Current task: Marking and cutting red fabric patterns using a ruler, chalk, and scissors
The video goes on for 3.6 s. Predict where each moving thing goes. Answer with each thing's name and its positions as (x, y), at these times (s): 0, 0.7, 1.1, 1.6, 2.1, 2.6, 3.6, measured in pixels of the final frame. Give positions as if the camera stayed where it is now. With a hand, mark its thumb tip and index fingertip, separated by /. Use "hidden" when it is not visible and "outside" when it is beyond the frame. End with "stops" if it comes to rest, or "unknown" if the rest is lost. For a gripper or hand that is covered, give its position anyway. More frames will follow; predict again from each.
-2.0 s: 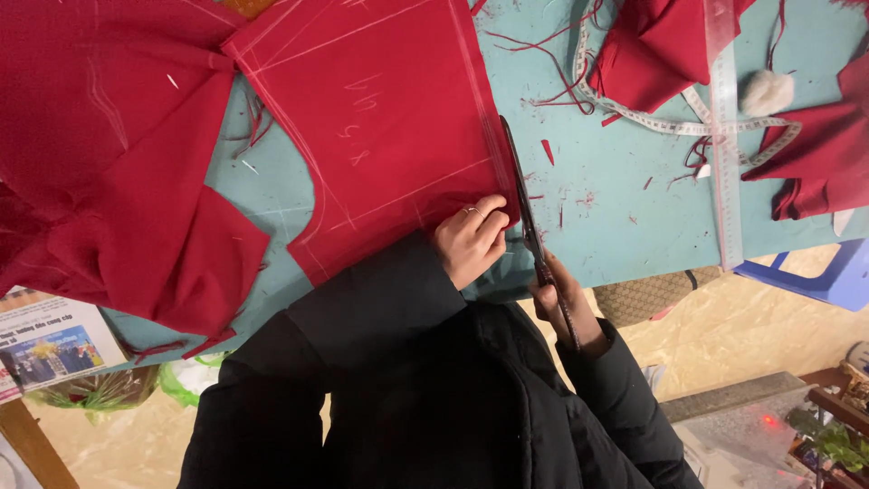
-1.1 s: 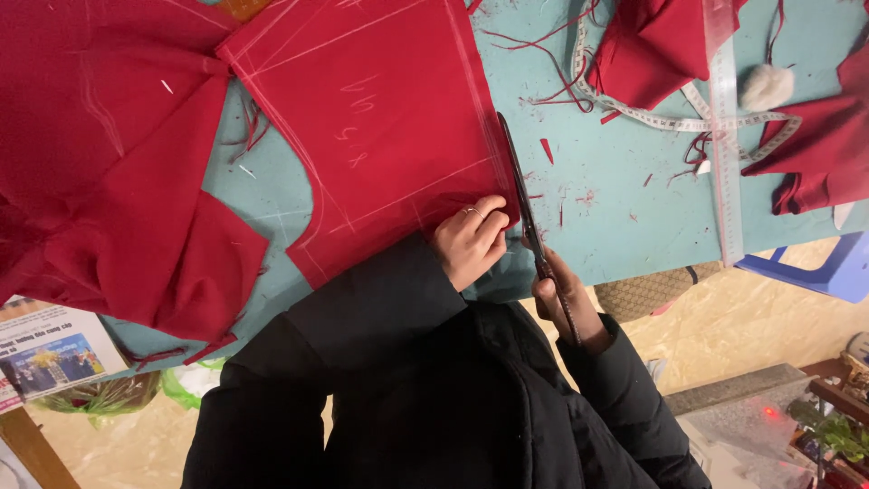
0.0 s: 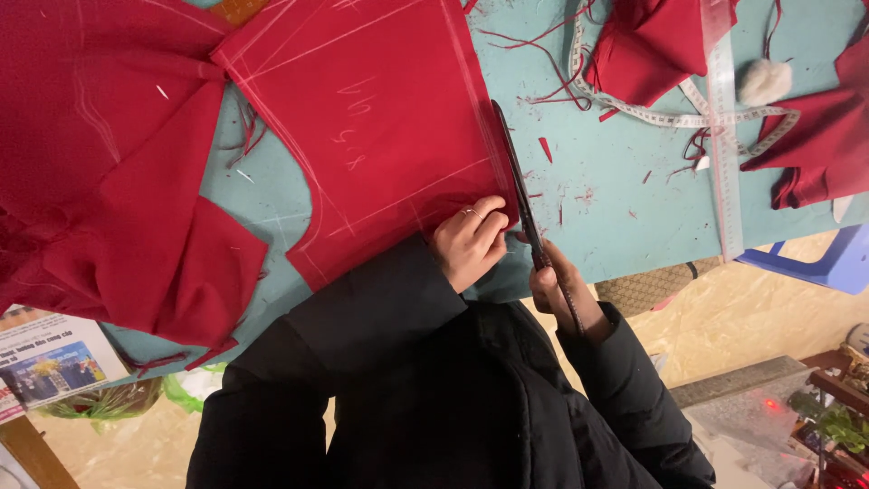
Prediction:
black-handled tailor's scissors: (527, 220) (527, 215) (527, 215) (579, 213) (646, 178) stops
small red fabric bodice piece: (379, 125) (379, 125) (379, 125) (379, 125) (379, 125) (389, 128) (396, 112)
left hand: (500, 224)/(504, 223) (501, 226)/(505, 224) (502, 225)/(506, 224) (512, 238)/(510, 225) (474, 243)/(464, 204) (472, 269)/(457, 251) (249, 252)/(242, 249)
right hand: (548, 265)/(523, 234) (546, 262)/(532, 228) (541, 256)/(517, 231) (564, 247)/(581, 221) (639, 227)/(675, 186) (472, 42)/(484, 8) (550, 128)/(585, 107)

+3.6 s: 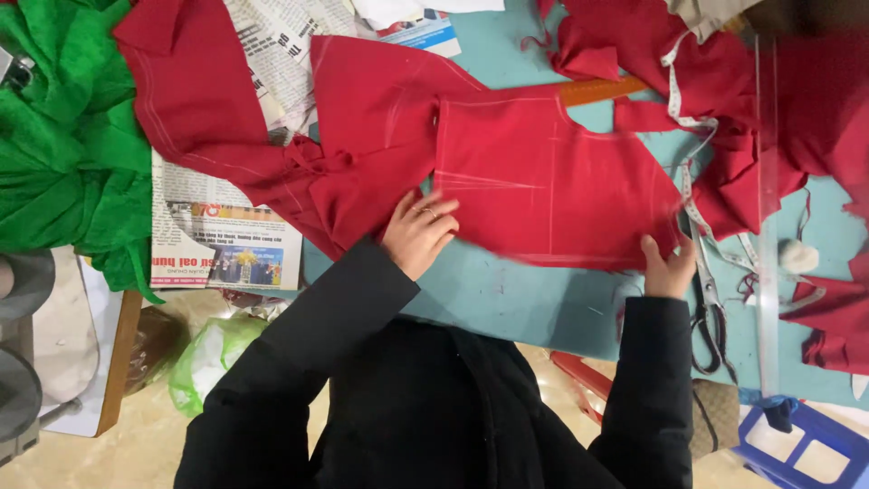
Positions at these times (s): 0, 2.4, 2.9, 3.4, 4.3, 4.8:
small red fabric bodice piece: (557, 183) (629, 219) (629, 219) hidden hidden hidden
long red fabric panel: (319, 149) (583, 186) (548, 41) (542, 163) (555, 180) (556, 180)
left hand: (450, 226)/(454, 220) (359, 176)/(369, 162) outside (326, 210)/(339, 205) (280, 229)/(291, 203) (268, 233)/(274, 206)

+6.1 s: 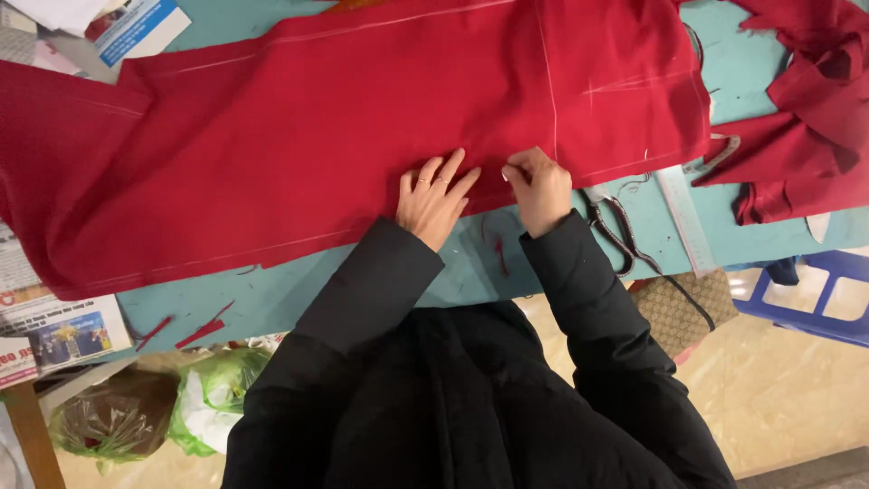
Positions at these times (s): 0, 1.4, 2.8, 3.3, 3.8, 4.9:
clear plastic ruler: (683, 215) (683, 215) (736, 180) (565, 178) (344, 175) (294, 218)
white tailor's chalk: (506, 174) (521, 181) hidden hidden (418, 277) hidden
left hand: (465, 195)/(479, 170) (476, 177)/(506, 153) (157, 273)/(143, 266) (241, 291)/(236, 281) (324, 279)/(329, 247) (332, 226)/(316, 222)
right hand: (503, 167)/(511, 162) (524, 175)/(532, 172) (768, 206)/(765, 225) (662, 260)/(688, 253) (427, 290)/(425, 290) (332, 224)/(345, 227)

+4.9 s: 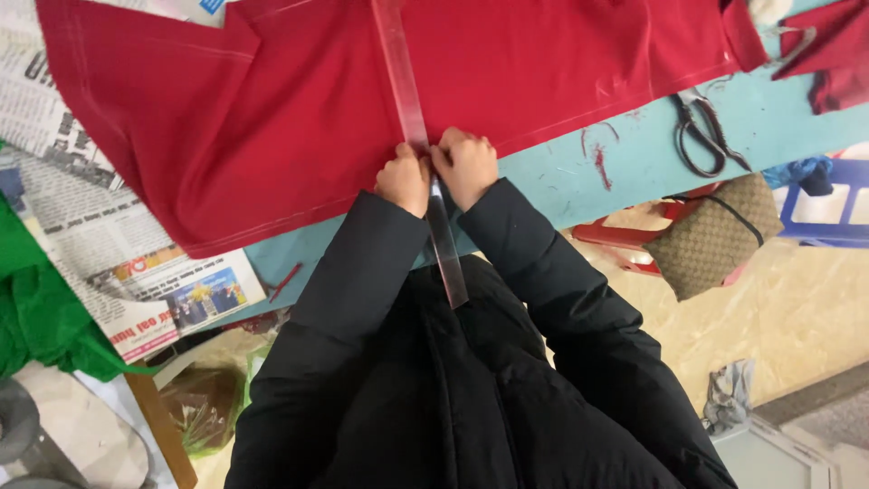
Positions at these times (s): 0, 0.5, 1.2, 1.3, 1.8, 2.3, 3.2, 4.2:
white tailor's chalk: hidden (465, 166) (433, 158) (433, 158) (437, 156) (431, 158) hidden (443, 155)
right hand: (433, 152)/(444, 154) (469, 160)/(474, 163) (434, 151)/(441, 152) (433, 151)/(440, 152) (440, 149)/(446, 150) (433, 152)/(441, 153) (434, 159)/(445, 159) (449, 145)/(457, 154)

